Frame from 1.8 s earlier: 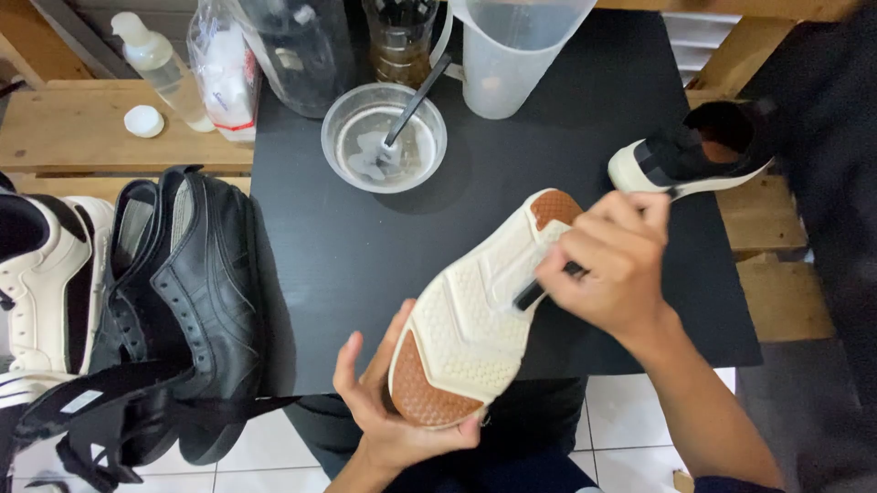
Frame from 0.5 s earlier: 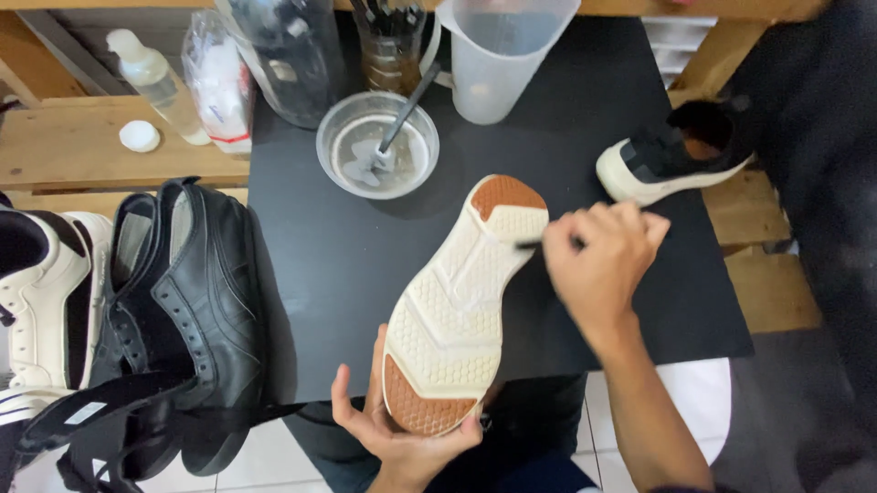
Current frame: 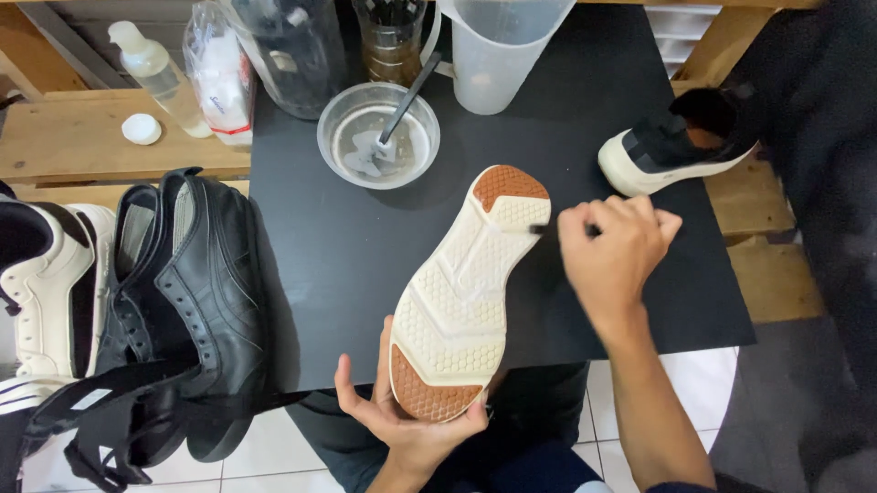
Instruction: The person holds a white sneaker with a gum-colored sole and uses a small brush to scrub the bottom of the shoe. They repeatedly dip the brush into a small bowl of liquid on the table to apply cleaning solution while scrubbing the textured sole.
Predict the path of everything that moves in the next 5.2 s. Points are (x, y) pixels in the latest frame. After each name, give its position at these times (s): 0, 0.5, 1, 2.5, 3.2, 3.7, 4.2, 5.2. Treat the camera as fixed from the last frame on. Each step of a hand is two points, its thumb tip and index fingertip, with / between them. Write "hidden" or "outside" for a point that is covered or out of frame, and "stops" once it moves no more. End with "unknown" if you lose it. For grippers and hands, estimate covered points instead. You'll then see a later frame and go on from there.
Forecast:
small black scrubbing brush: (586, 230) (554, 222) (520, 219) (497, 236) (490, 242) (461, 298) (458, 333) (494, 261)
left hand: (489, 391)/(348, 359) (492, 394)/(357, 365) (487, 392)/(352, 372) (487, 394)/(355, 361) (492, 390)/(361, 362) (494, 391)/(364, 363) (497, 387)/(366, 366) (492, 382)/(365, 350)
right hand: (593, 212)/(587, 241) (559, 200)/(564, 235) (519, 200)/(522, 222) (492, 218)/(500, 234) (481, 215)/(492, 245) (442, 273)/(459, 298) (432, 311)/(460, 328) (475, 228)/(504, 256)

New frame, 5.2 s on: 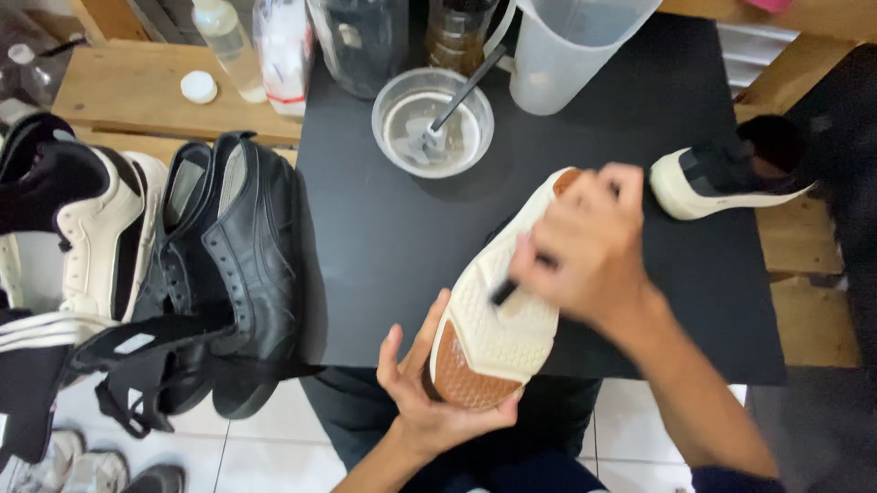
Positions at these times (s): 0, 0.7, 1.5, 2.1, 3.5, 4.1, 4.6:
sneaker with white and gum sole: (507, 290) (524, 294) (530, 308) (494, 275) (514, 280) stops
small black scrubbing brush: (543, 262) (620, 235) (570, 270) (482, 134) (552, 228) (558, 296) (555, 293)
left hand: (519, 383)/(402, 331) (536, 395)/(411, 357) (499, 367)/(409, 246) (492, 349)/(369, 262) (511, 357)/(449, 267) (531, 360)/(464, 275) (528, 361)/(466, 277)
right hand: (528, 226)/(554, 258) (625, 228)/(629, 259) (557, 365)/(563, 265) (495, 137)/(476, 133) (568, 210)/(564, 237) (548, 271)/(563, 294) (542, 271)/(559, 293)

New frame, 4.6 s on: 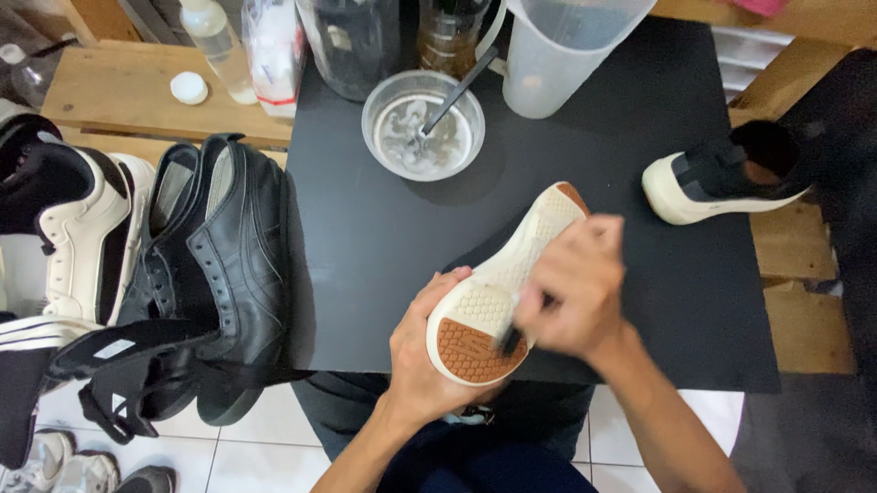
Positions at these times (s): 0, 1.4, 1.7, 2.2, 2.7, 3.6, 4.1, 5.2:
sneaker with white and gum sole: (507, 285) (503, 276) (501, 271) stops
small black scrubbing brush: (543, 300) (551, 251) (550, 257) (547, 243) (544, 233) (524, 261) (521, 262) (533, 235)
left hand: (516, 368)/(453, 283) (503, 353)/(450, 267) (501, 348)/(450, 262) (502, 346)/(452, 260) (499, 344)/(450, 260) (501, 342)/(452, 263) stops
right hand: (529, 278)/(547, 299) (526, 231)/(555, 251) (529, 234)/(554, 255) (527, 222)/(552, 242) (521, 213)/(546, 233) (500, 241)/(529, 259) (503, 237)/(529, 259) (515, 210)/(543, 235)

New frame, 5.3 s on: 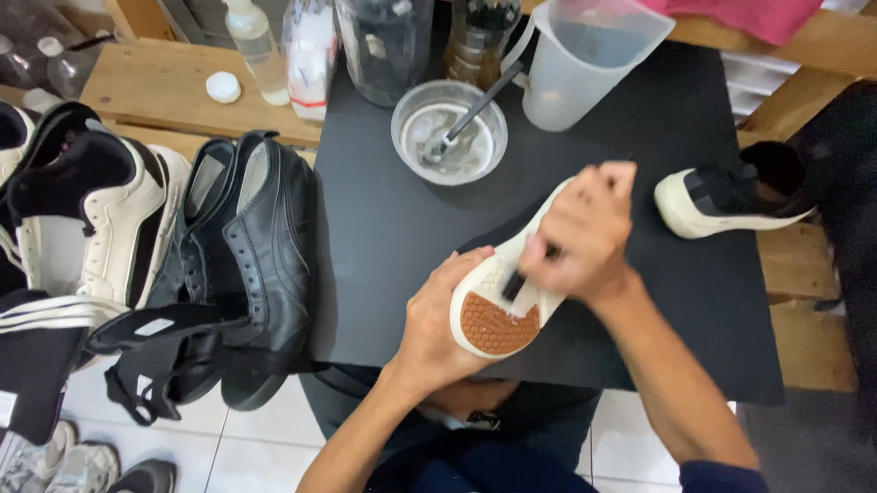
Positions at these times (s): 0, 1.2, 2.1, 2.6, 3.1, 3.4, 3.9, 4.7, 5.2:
sneaker with white and gum sole: (518, 273) (537, 275) (544, 276) (542, 278) (535, 275) (532, 273) (536, 270) (543, 271) (535, 266)
small black scrubbing brush: (547, 252) (575, 245) (555, 300) (559, 286) (562, 271) (540, 278) (559, 282) (568, 292) (573, 300)
left hand: (525, 340)/(484, 263) (536, 346)/(500, 273) (549, 355)/(511, 283) (540, 352)/(505, 285) (532, 348)/(486, 279) (527, 351)/(475, 279) (520, 344)/(477, 271) (527, 347)/(503, 276) (521, 346)/(494, 269)
right hand: (529, 231)/(556, 254) (558, 219)/(585, 244) (541, 273)/(566, 298) (555, 260)/(570, 281) (546, 263)/(553, 274) (541, 276)/(528, 258) (552, 275)/(538, 271) (568, 285)/(556, 279) (568, 289)/(556, 289)

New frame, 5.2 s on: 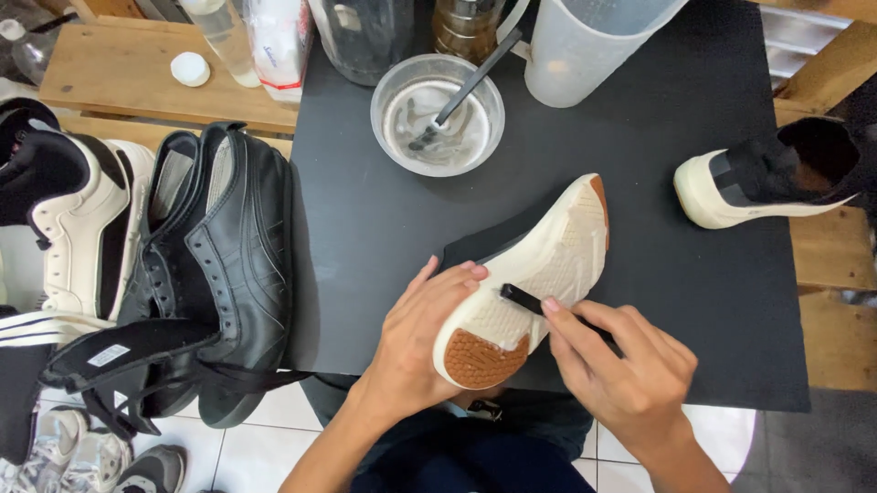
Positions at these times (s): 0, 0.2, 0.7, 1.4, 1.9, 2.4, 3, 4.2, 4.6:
sneaker with white and gum sole: (523, 279) (525, 276) (525, 276) (521, 281) (513, 284) (515, 284) (506, 272) (517, 261) (517, 266)
small black scrubbing brush: (567, 318) (577, 321) (555, 305) (539, 313) (552, 322) (552, 320) (533, 297) (540, 288) (534, 286)
left hand: (508, 368)/(476, 284) (513, 365)/(481, 283) (510, 367)/(483, 282) (506, 367)/(474, 295) (487, 359)/(452, 294) (497, 361)/(463, 289) (489, 351)/(447, 261) (494, 334)/(456, 252) (495, 343)/(459, 259)
right hand: (562, 305)/(548, 305) (569, 309)/(563, 309) (549, 298)/(541, 292) (534, 308)/(529, 300) (540, 317)/(539, 310) (541, 311)/(540, 310) (529, 290)/(523, 283) (531, 275)/(528, 273) (524, 272)/(525, 267)

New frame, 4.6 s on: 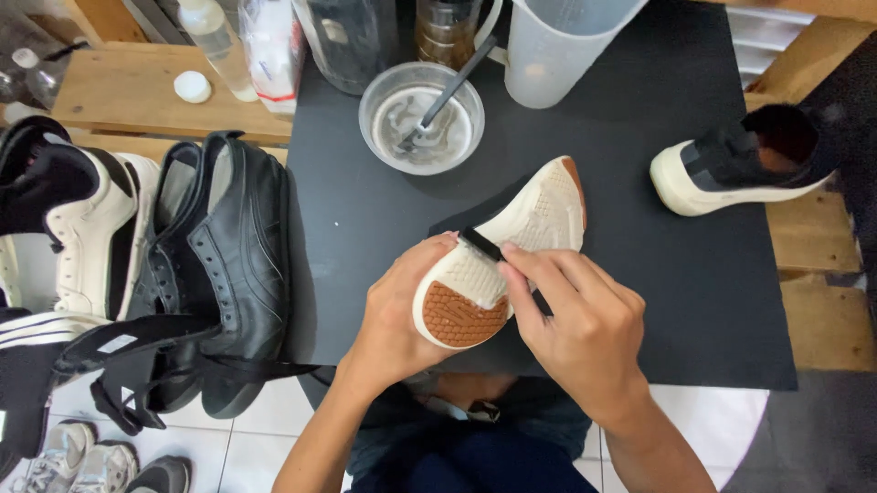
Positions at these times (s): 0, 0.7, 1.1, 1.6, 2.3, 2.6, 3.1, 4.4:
sneaker with white and gum sole: (504, 253) (510, 254) (491, 251) (488, 271) (506, 281) (507, 283) (513, 284) (529, 266)
small black scrubbing brush: (518, 268) (537, 279) (553, 260) (530, 259) (555, 253) (556, 259) (567, 251) (589, 281)
left hand: (486, 328)/(449, 247) (493, 332)/(455, 242) (471, 328)/(434, 236) (468, 344)/(440, 237) (480, 352)/(453, 242) (480, 350)/(454, 244) (492, 354)/(456, 251) (544, 344)/(472, 269)
right hand: (508, 256)/(509, 251) (530, 268)/(528, 263) (549, 265)/(542, 255) (501, 250)/(528, 262) (523, 244)/(550, 256) (531, 236)/(557, 249) (539, 231)/(570, 244) (575, 250)/(592, 278)

